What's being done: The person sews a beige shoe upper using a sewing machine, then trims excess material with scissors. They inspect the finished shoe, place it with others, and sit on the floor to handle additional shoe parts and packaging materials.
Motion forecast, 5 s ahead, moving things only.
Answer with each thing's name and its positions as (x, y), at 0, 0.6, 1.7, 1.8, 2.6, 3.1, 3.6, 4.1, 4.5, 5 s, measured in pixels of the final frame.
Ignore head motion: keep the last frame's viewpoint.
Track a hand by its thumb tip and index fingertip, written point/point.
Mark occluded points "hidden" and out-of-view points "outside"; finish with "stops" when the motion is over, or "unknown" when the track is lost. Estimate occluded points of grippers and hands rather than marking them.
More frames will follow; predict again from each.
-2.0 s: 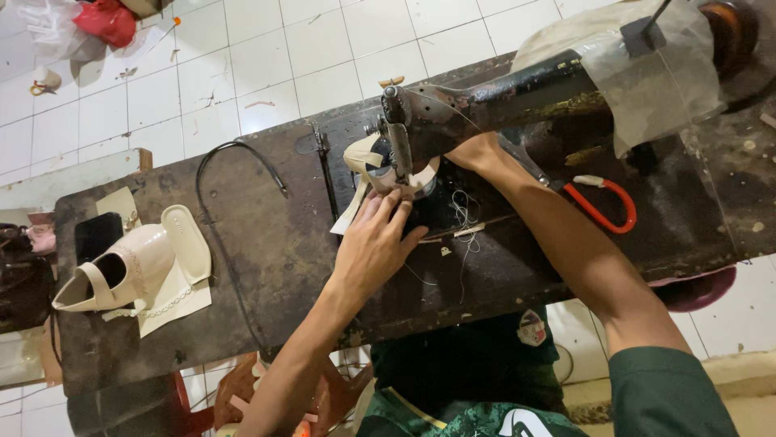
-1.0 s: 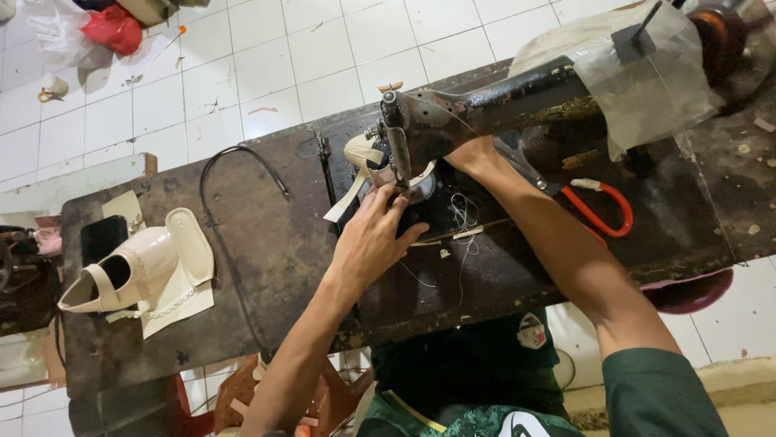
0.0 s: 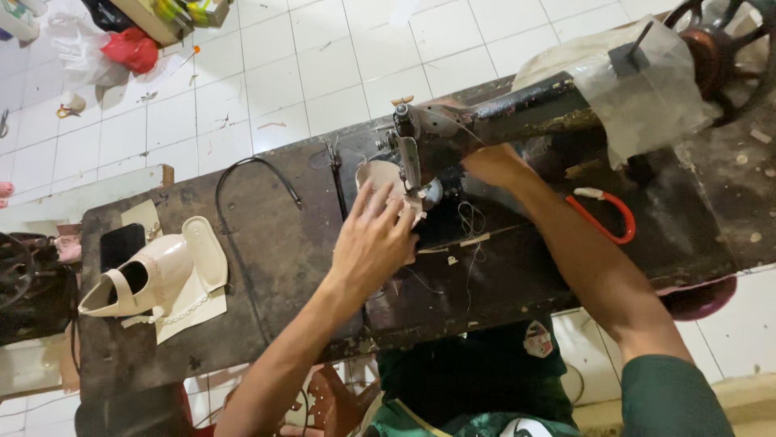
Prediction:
beige shoe upper: (384, 188) (296, 174) (203, 240) (206, 221) (211, 172) (218, 170) (258, 186) (312, 177) (325, 186) (325, 182)
left hand: (415, 241)/(410, 205) (327, 232)/(327, 197) (236, 285)/(238, 262) (239, 268)/(240, 247) (244, 220)/(243, 199) (251, 220)/(253, 198) (229, 204)/(227, 197) (297, 228)/(296, 206) (306, 235)/(307, 216) (314, 234)/(317, 208)
right hand: (445, 140)/(435, 116) (346, 213)/(327, 190) (255, 280)/(247, 264) (262, 264)/(253, 250) (268, 220)/(260, 205) (273, 218)/(267, 204) (285, 122)/(281, 86) (350, 137)/(347, 127) (338, 150)/(351, 161) (342, 148)/(342, 148)

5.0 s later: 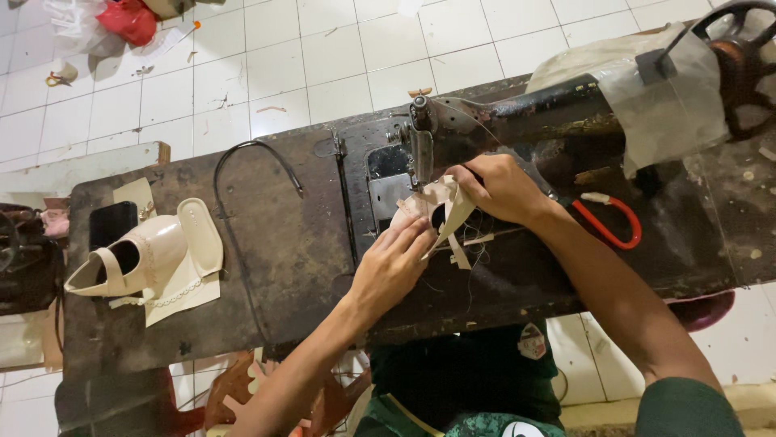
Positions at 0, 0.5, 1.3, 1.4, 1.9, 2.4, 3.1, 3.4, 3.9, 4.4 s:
beige shoe upper: (436, 206) (432, 196) (425, 202) (425, 202) (420, 207) (416, 211) (414, 214) (411, 215) stops
right hand: (457, 173)/(452, 172) (461, 157)/(460, 161) (453, 172)/(452, 168) (449, 178)/(444, 172) (448, 180)/(441, 173) (449, 180)/(453, 179) (449, 187)/(450, 184) (447, 187)/(450, 187) stops

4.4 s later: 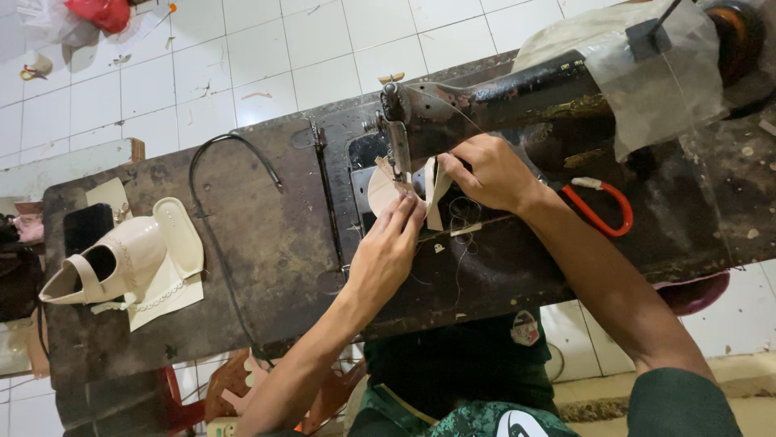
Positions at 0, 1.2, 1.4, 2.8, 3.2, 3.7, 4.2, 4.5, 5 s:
beige shoe upper: (403, 189) (402, 171) (401, 166) (396, 162) (396, 163) (395, 167) stops
left hand: (412, 233)/(418, 201) (407, 213)/(412, 188) (402, 204)/(404, 187) (405, 213)/(413, 185) (416, 212)/(412, 187) (416, 220)/(412, 192) (413, 224)/(408, 195) (413, 225)/(407, 199) (411, 228)/(405, 200)
right hand: (443, 160)/(448, 162) (458, 137)/(463, 142) (443, 164)/(450, 151) (447, 143)/(447, 138) (446, 146)/(447, 142) (445, 150)/(444, 146) (445, 151)/(444, 148) (445, 154)/(441, 149) (443, 157)/(438, 153)

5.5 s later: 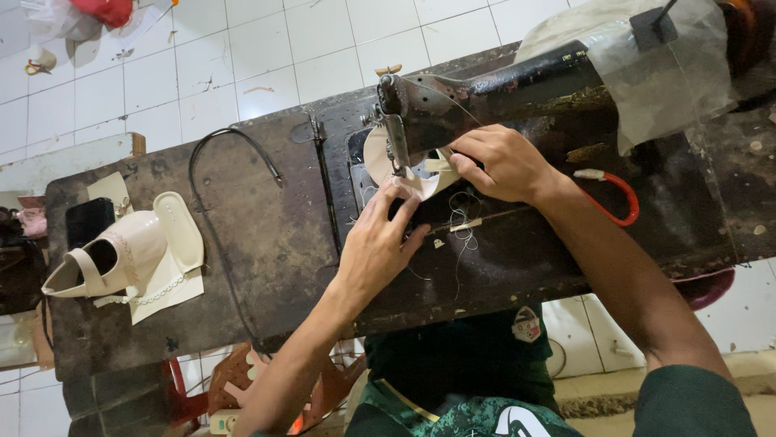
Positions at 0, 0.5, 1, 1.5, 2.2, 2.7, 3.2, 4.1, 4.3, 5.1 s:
beige shoe upper: (404, 168) (404, 167) (401, 166) (401, 164) (395, 161) (392, 148) (394, 145) (399, 151) (396, 141) (335, 109)
left hand: (425, 230)/(415, 198) (425, 234)/(416, 198) (427, 239)/(420, 198) (429, 241)/(419, 193) (426, 243)/(416, 191) (407, 209)/(386, 178) (377, 125)/(363, 103) (385, 138)/(385, 133) (393, 136)/(378, 126) (315, 108)/(301, 107)
right hand: (455, 159)/(453, 151) (454, 161)/(452, 153) (452, 164)/(450, 157) (453, 163)/(453, 157) (446, 170)/(445, 157) (444, 169)/(449, 152) (449, 168)/(448, 136) (466, 131)/(454, 122) (681, 130)/(687, 106) outside

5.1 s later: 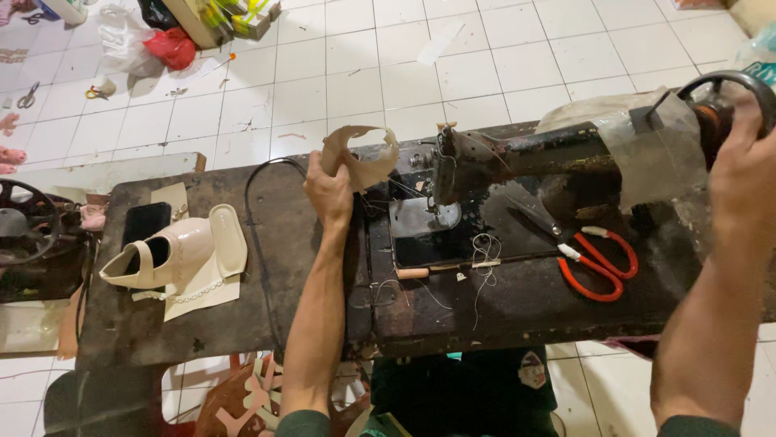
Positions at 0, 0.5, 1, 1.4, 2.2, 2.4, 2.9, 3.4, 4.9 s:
beige shoe upper: (359, 158) (356, 217) (371, 251) (383, 254) (377, 269) (376, 269) (411, 315) (374, 267) (387, 285)
red-handled scissors: (572, 246) (569, 245) (554, 309) (450, 295) (443, 328) (466, 319) (496, 294) (486, 305) (464, 335)
left hand: (342, 154)/(330, 153) (338, 227)/(336, 210) (377, 276)/(346, 247) (390, 284)/(360, 249) (403, 288)/(363, 270) (406, 288)/(387, 270) (396, 296)/(376, 281) (389, 286)/(384, 264) (401, 320)/(394, 287)
right hand: (745, 107)/(742, 109) (572, 274)/(595, 242) (538, 301)/(530, 298) (487, 278)/(436, 300) (470, 329)/(430, 335) (489, 320)/(455, 324) (465, 315)/(469, 291) (471, 317)/(472, 284) (485, 339)/(451, 344)

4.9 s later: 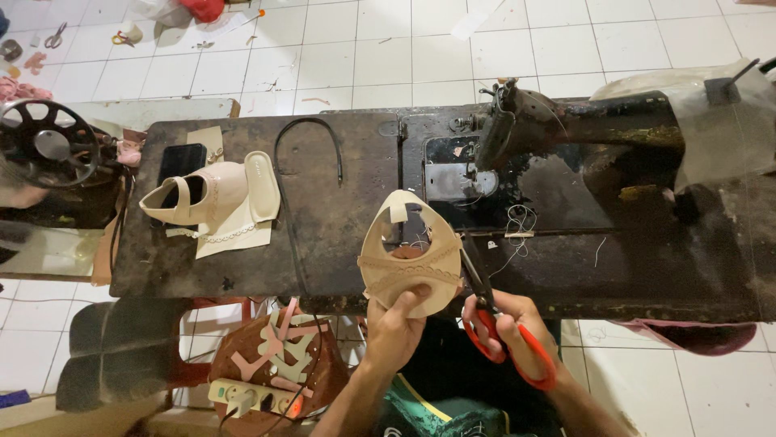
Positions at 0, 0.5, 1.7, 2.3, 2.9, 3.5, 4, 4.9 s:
beige shoe upper: (410, 255) (403, 253) (402, 253) (408, 239) (401, 240) (413, 241) (395, 295) (425, 266)
red-handled scissors: (490, 310) (495, 318) (488, 319) (507, 298) (475, 303) (529, 288) (485, 314) (498, 285)
left hand: (420, 290)/(416, 257) (415, 287)/(411, 260) (417, 289)/(417, 262) (420, 272)/(418, 243) (437, 261)/(414, 239) (386, 234)/(389, 221) (395, 245)/(378, 245) (406, 229)/(395, 229)
right hand: (508, 318)/(468, 319) (514, 319)/(482, 338) (507, 329)/(472, 333) (505, 305)/(485, 308) (458, 307)/(459, 303) (517, 290)/(506, 295) (472, 329)/(472, 310) (473, 306)/(473, 289)

